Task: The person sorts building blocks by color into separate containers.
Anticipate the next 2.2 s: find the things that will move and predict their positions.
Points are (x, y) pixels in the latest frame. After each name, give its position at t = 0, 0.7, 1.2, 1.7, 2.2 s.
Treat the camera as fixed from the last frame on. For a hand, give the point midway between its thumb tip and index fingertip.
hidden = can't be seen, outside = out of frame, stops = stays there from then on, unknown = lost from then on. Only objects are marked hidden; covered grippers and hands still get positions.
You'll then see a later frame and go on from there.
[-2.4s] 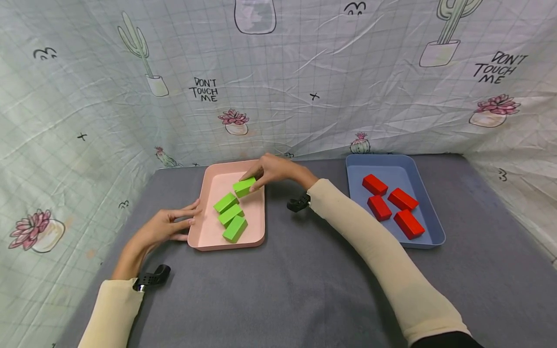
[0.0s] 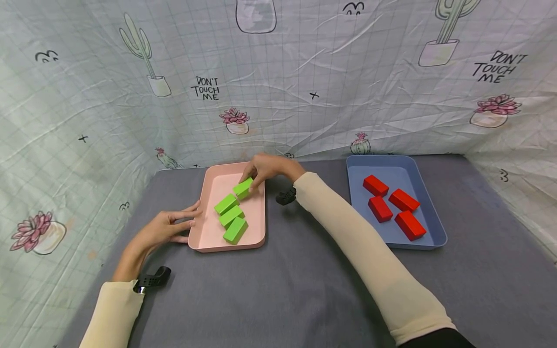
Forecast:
right hand: (243, 188) (238, 191) (239, 195) (238, 198) (255, 188)

